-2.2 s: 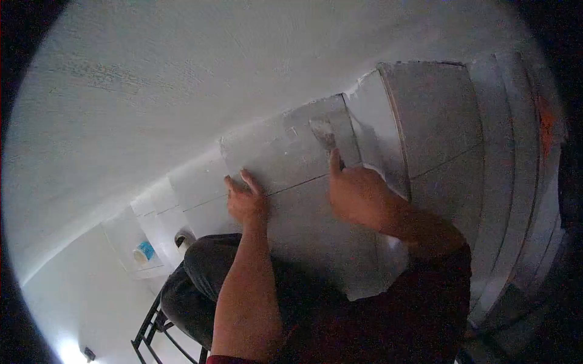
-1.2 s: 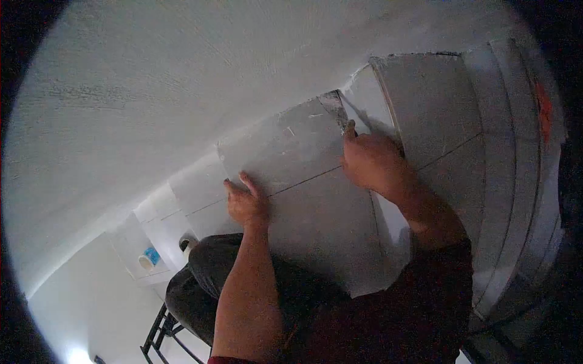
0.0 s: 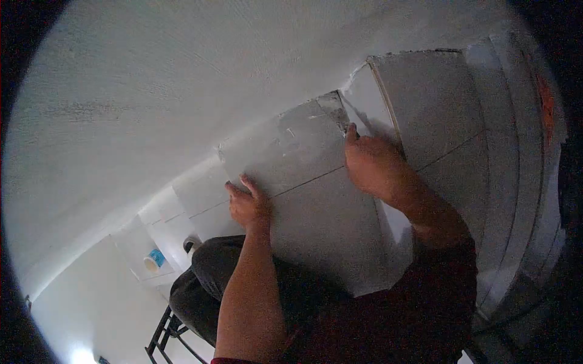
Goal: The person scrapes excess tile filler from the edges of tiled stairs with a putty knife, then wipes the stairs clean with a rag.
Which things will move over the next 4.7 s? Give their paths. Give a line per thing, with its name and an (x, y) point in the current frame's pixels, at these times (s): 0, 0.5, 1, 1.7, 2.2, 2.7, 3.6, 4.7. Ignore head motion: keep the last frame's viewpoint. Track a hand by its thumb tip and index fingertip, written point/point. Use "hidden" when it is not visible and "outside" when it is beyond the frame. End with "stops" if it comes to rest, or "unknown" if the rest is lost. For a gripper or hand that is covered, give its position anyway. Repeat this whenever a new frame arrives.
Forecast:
metal putty knife with dark handle: (341, 118) (340, 126) (327, 161) (292, 181) (291, 186) (298, 187) (307, 161) (389, 202)
left hand: (243, 176)/(226, 186) (243, 178)/(225, 185) (243, 178)/(225, 186) (243, 178)/(225, 185) (240, 181)/(225, 189) (245, 178)/(231, 182) (242, 176)/(232, 178) (244, 164)/(227, 171)
right hand: (356, 157)/(356, 126) (352, 166)/(359, 164) (332, 184)/(346, 172) (298, 232)/(294, 196) (301, 233)/(292, 199) (332, 218)/(317, 198) (334, 190)/(327, 170) (392, 243)/(405, 210)

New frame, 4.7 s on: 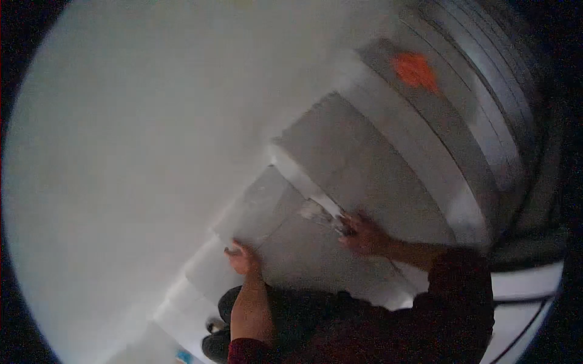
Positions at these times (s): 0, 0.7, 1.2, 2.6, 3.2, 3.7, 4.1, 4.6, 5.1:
metal putty knife with dark handle: (328, 219) (331, 222) (326, 214) (344, 201) (376, 202) (364, 189) (358, 178) (355, 173) (345, 170)
left hand: (236, 238)/(226, 249) (250, 264)/(238, 249) (242, 258)/(235, 238) (250, 236)/(239, 231) (251, 232)/(239, 234) (248, 226)/(234, 226) (239, 224)/(232, 230) (235, 224)/(227, 229) (235, 224)/(227, 230)
right hand: (344, 241)/(341, 219) (348, 243)/(338, 230) (347, 231)/(335, 221) (358, 219)/(362, 197) (373, 227)/(380, 211) (361, 203)/(367, 196) (354, 194)/(361, 185) (353, 187)/(360, 174) (341, 188)/(348, 177)

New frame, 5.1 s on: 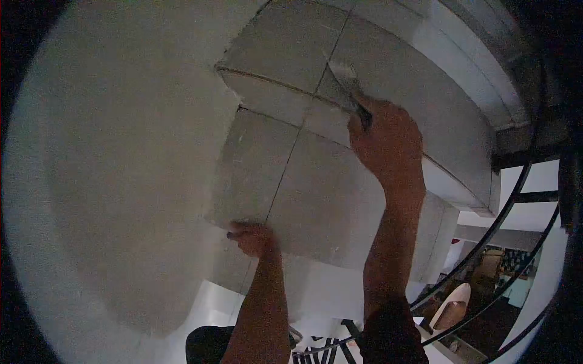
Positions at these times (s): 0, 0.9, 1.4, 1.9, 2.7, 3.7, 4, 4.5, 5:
metal putty knife with dark handle: (353, 91) (371, 102) (360, 230) (349, 226) (352, 225) (353, 221) stops
left hand: (237, 220)/(232, 229) (248, 220)/(235, 227) (253, 236)/(238, 218) (267, 233)/(247, 218) (342, 234)/(334, 209) (300, 224)/(292, 215) (253, 218)/(255, 219) (241, 208)/(221, 194) (233, 222)/(211, 198)
right hand: (358, 120)/(359, 99) (367, 135)/(379, 118) (356, 252)/(368, 239) (353, 247)/(360, 237) (357, 243)/(366, 229) (357, 241)/(365, 228) (356, 239)/(366, 225) stops

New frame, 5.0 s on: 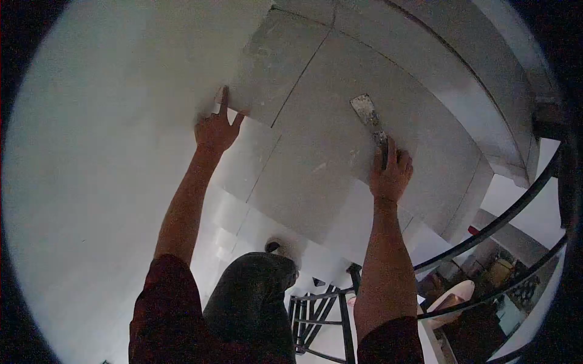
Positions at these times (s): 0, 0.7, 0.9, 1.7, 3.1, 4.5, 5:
metal putty knife with dark handle: (377, 130) (379, 129) (379, 128) (377, 127) (392, 134) (304, 33) (296, 30)
left hand: (244, 112)/(225, 85) (251, 119)/(232, 90) (243, 117)/(223, 89) (274, 129)/(253, 94) (331, 111)/(328, 101) (328, 109)/(324, 96) (321, 102)/(319, 91)
right hand: (379, 151)/(392, 138) (379, 151)/(393, 139) (381, 150)/(393, 138) (381, 150)/(393, 137) (393, 157)/(405, 151) (298, 41)/(312, 33) (297, 43)/(309, 34)

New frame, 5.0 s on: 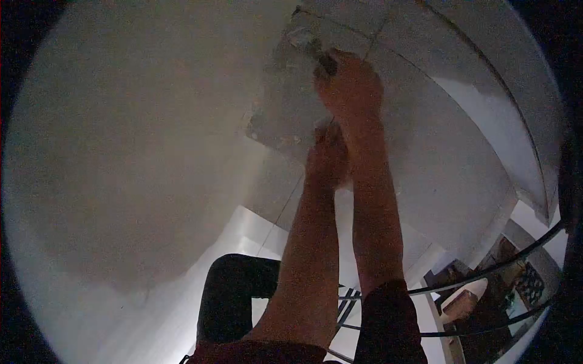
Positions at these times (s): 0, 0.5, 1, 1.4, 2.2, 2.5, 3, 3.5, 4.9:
metal putty knife with dark handle: (315, 51) (406, 143) (423, 187) (421, 183) (421, 180) stops
left hand: (349, 143)/(345, 123) (355, 154)/(347, 141) (367, 154)/(347, 135) (362, 149)/(344, 130) (365, 151)/(346, 131) (363, 146)/(349, 128) (360, 146)/(348, 133) (364, 150)/(349, 139) unknown
right hand: (318, 71)/(332, 56) (399, 169)/(412, 155) (418, 207)/(433, 202) (419, 204)/(436, 198) (418, 200)/(436, 193) (419, 197)/(439, 190) (420, 196)/(438, 193) (414, 199)/(434, 194) (415, 199)/(433, 190)

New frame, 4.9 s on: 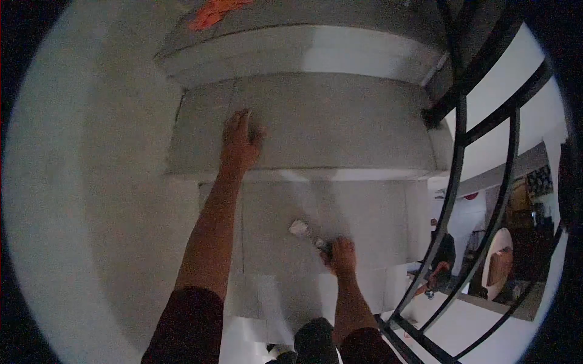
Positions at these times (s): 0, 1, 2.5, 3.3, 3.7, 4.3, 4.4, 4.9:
metal putty knife with dark handle: (315, 240) (405, 15) (384, 23) (389, 31) (403, 41) outside outside outside
orange rag: (215, 11) (215, 11) (215, 11) (215, 11) (215, 11) (215, 11) (215, 11) (236, 5)
left hand: (261, 129)/(248, 109) (272, 128)/(270, 110) (268, 135)/(265, 118) (268, 128)/(262, 111) (267, 124)/(261, 111) (273, 130)/(268, 112) (274, 129)/(267, 110) (279, 128)/(272, 108)
right hand: (319, 254)/(333, 240) (407, 24)/(421, 31) (382, 29)/(396, 32) (395, 45)/(408, 41) (410, 57)/(415, 46) (221, 2)/outside (231, 5)/(231, 2) outside

